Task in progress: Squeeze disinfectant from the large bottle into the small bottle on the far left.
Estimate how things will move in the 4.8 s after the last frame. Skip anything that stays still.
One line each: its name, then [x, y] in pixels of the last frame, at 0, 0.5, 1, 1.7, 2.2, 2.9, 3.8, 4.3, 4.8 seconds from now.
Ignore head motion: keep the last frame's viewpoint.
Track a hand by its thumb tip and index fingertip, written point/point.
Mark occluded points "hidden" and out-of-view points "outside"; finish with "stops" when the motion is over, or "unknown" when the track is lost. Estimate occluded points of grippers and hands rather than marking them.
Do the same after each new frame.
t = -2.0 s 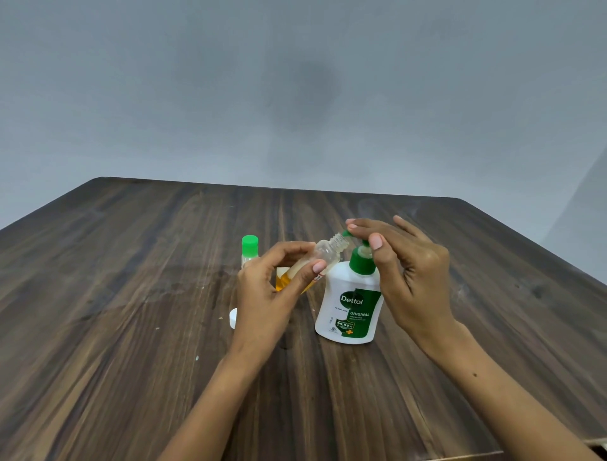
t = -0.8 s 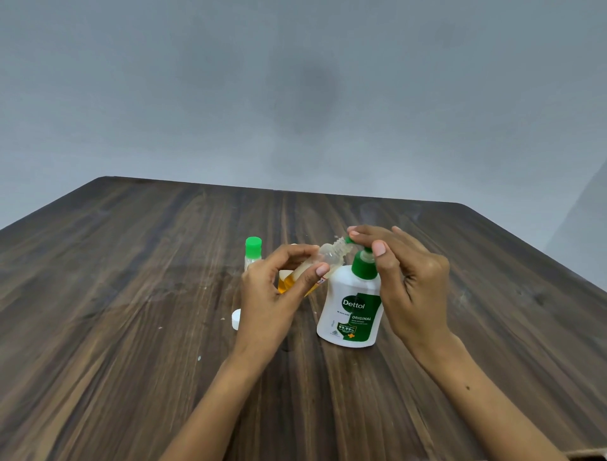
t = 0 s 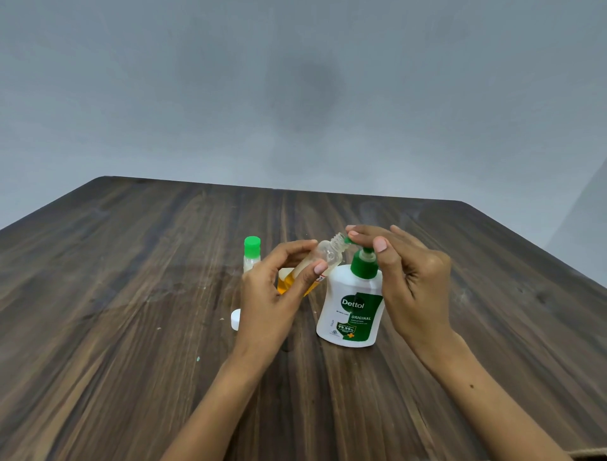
right hand: [383, 235]/[356, 232] [387, 235]/[357, 231] [386, 233]/[357, 229] [396, 226]/[360, 226] [395, 229]/[360, 228] [384, 232]/[354, 231] stops

